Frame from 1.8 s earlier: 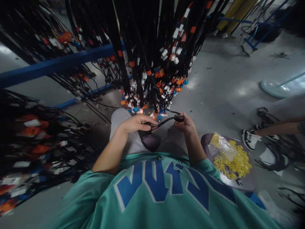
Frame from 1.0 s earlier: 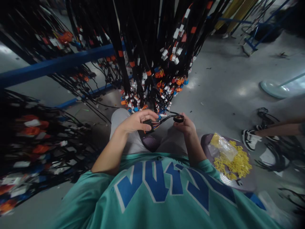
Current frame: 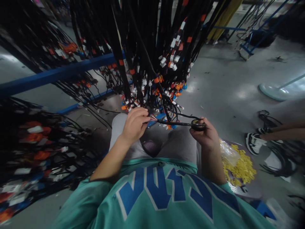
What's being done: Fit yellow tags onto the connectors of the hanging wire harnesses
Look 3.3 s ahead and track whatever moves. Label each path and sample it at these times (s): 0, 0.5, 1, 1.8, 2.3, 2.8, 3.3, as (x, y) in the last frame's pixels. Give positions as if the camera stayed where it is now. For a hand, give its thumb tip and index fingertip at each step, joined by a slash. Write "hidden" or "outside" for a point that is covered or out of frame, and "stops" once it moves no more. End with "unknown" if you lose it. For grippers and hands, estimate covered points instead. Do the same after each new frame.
black tape roll: (199, 125) (198, 125) (198, 126) (194, 127) (192, 127) (189, 127) (179, 130)
black wire harness with connectors: (169, 119) (168, 119) (168, 117) (166, 116) (166, 115) (165, 116) (162, 120)
left hand: (149, 120)/(149, 121) (147, 118)/(146, 122) (149, 119)/(149, 112) (152, 115)/(154, 116) (152, 113)/(154, 116) (152, 114)/(154, 116) (150, 117)/(153, 115)
right hand: (201, 118)/(203, 118) (200, 118)/(203, 119) (200, 117)/(202, 120) (197, 117)/(198, 121) (195, 118)/(197, 121) (191, 119)/(193, 121) (180, 124)/(182, 126)

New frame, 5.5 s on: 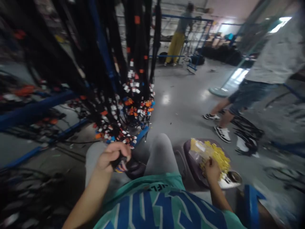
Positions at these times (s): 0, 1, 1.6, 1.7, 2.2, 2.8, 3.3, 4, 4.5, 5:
black wire harness with connectors: (123, 159) (107, 153) (140, 135) (142, 135) (144, 133) (143, 134) (141, 136) (147, 130) (144, 140) (143, 140)
left hand: (122, 155)/(127, 157) (150, 187)/(153, 188) (109, 158)/(115, 164) (125, 155)/(128, 153) (144, 151)/(145, 150) (143, 157)/(146, 150) (139, 146)/(149, 151) (138, 151)/(141, 148) (141, 155)/(143, 150) (142, 159)/(145, 149)

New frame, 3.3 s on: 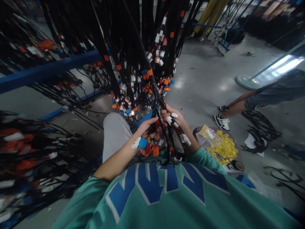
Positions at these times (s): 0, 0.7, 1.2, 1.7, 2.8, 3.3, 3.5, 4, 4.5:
black wire harness with connectors: (161, 109) (169, 104) (165, 114) (163, 113) (156, 112) stops
left hand: (158, 118)/(168, 124) (156, 123)/(158, 122) (159, 127)/(161, 123) (159, 131)/(162, 123) (159, 118)/(155, 122) (156, 115)/(153, 117) (156, 115)/(153, 117) (160, 115)/(158, 115) (164, 119)/(160, 117)
right hand: (165, 104)/(165, 112) (173, 117)/(172, 117) (172, 119)/(164, 121) (170, 123)/(163, 122) (160, 122)/(155, 118) (156, 117)/(154, 117) (155, 118)/(153, 117) (161, 119)/(157, 115) (161, 115)/(160, 115)

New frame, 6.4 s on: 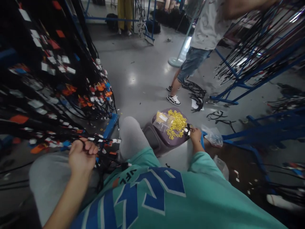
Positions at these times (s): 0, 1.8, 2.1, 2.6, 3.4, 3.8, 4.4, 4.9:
black tape roll: (191, 128) (187, 126) (177, 115) (74, 168) (54, 196) (50, 180) hidden hidden
black wire harness with connectors: (91, 144) (90, 146) (90, 145) (92, 144) (91, 144) (90, 142) (83, 143) (87, 141)
left hand: (85, 139)/(85, 141) (83, 141)/(83, 143) (83, 140)/(85, 143) (97, 151)/(105, 146) (107, 150)/(105, 151) (101, 148)/(104, 144) (88, 149)/(91, 150) (94, 146)/(95, 148)
right hand: (191, 130)/(191, 129) (187, 125)/(187, 123) (181, 115)/(182, 109) (127, 141)/(118, 134) (115, 151)/(110, 143) (110, 137)/(116, 135) (89, 141)/(100, 141) (91, 141)/(100, 142)

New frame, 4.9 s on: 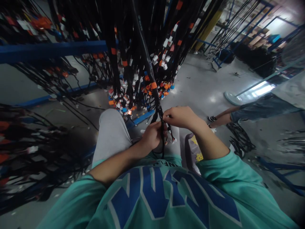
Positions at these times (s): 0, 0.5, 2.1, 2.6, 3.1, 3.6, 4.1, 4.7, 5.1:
black tape roll: hidden hidden hidden (189, 122) (215, 155) (227, 170) (227, 172) stops
black wire harness with connectors: (161, 115) (159, 114) (137, 113) (145, 116) (144, 115) (146, 116) (154, 116) (158, 120) (156, 121)
left hand: (163, 122)/(162, 124) (162, 119)/(161, 122) (138, 108)/(140, 113) (146, 116)/(143, 121) (143, 115)/(142, 115) (145, 113)/(143, 113) (152, 122)/(152, 121) (154, 126)/(155, 125) (152, 129)/(155, 128)
right hand: (166, 117)/(166, 122) (164, 117)/(164, 121) (144, 140)/(147, 142) (177, 125)/(173, 127) unknown

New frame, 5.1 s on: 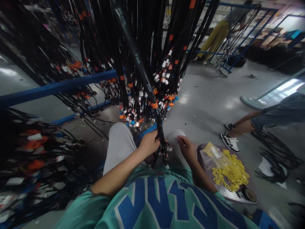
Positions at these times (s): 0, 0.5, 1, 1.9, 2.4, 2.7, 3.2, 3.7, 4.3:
black wire harness with connectors: (160, 131) (158, 132) (155, 131) (152, 130) (157, 124) (159, 121) (161, 123) (155, 126) (153, 129)
left hand: (156, 139)/(160, 138) (154, 140)/(161, 139) (154, 142)/(159, 142) (156, 137)/(155, 135) (155, 138)/(155, 134) (159, 136)/(159, 134) (168, 132)/(166, 133) (160, 135)/(158, 137) (160, 136)/(162, 135)
right hand: (178, 139)/(176, 138) (160, 138)/(154, 136) (159, 140)/(157, 139) (158, 136)/(157, 138) (160, 128)/(161, 132) (161, 122)/(162, 125) (164, 123)/(166, 126) (162, 131)/(160, 129) (170, 135)/(166, 136)

